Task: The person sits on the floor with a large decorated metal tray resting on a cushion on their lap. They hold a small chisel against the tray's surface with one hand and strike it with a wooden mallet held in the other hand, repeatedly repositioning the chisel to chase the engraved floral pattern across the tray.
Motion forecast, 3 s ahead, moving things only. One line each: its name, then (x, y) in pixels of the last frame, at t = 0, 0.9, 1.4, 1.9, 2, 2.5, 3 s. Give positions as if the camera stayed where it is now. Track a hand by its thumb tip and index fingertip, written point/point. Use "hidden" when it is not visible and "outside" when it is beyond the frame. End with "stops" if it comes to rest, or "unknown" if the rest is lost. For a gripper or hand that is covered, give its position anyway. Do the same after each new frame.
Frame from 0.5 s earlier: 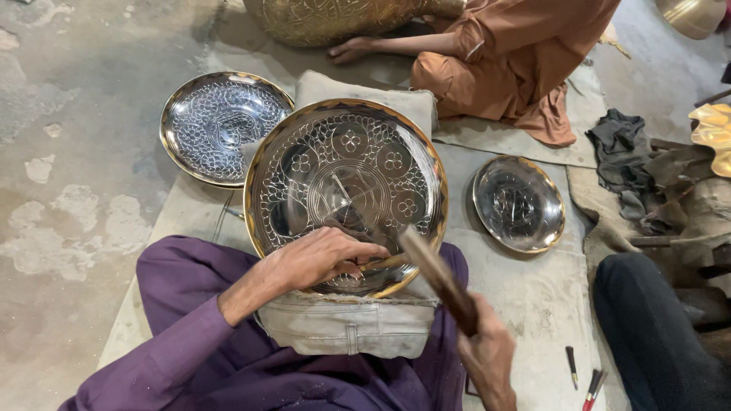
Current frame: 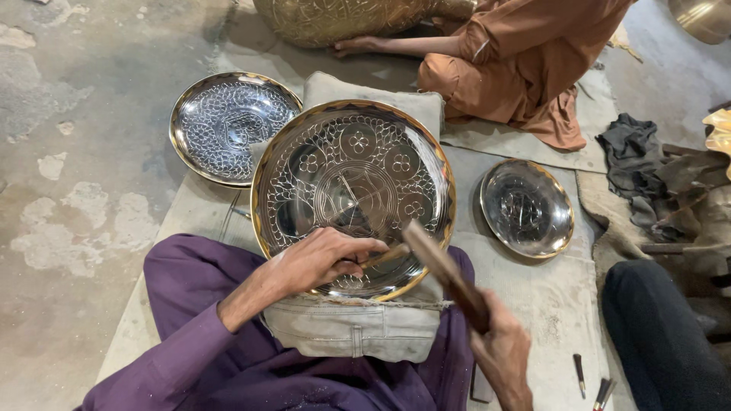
wooden mallet stick: (447, 276) (491, 300) (494, 253) (419, 219) (453, 192) (498, 244) (497, 293)
small brass-coloured chisel: (385, 256) (377, 240) (378, 241) (378, 243) (378, 245) (392, 263) (399, 269)
left hand: (362, 276)/(388, 244) (365, 268)/(378, 234) (368, 269)/(376, 231) (366, 271)/(375, 234) (366, 271)/(379, 235) (373, 284)/(395, 249) (374, 283)/(404, 261)
right hand: (470, 318)/(474, 293) (467, 334)/(484, 312) (471, 305)/(482, 294) (465, 253)/(471, 229) (462, 257)/(474, 232) (466, 290)/(479, 275) (465, 313)/(482, 305)

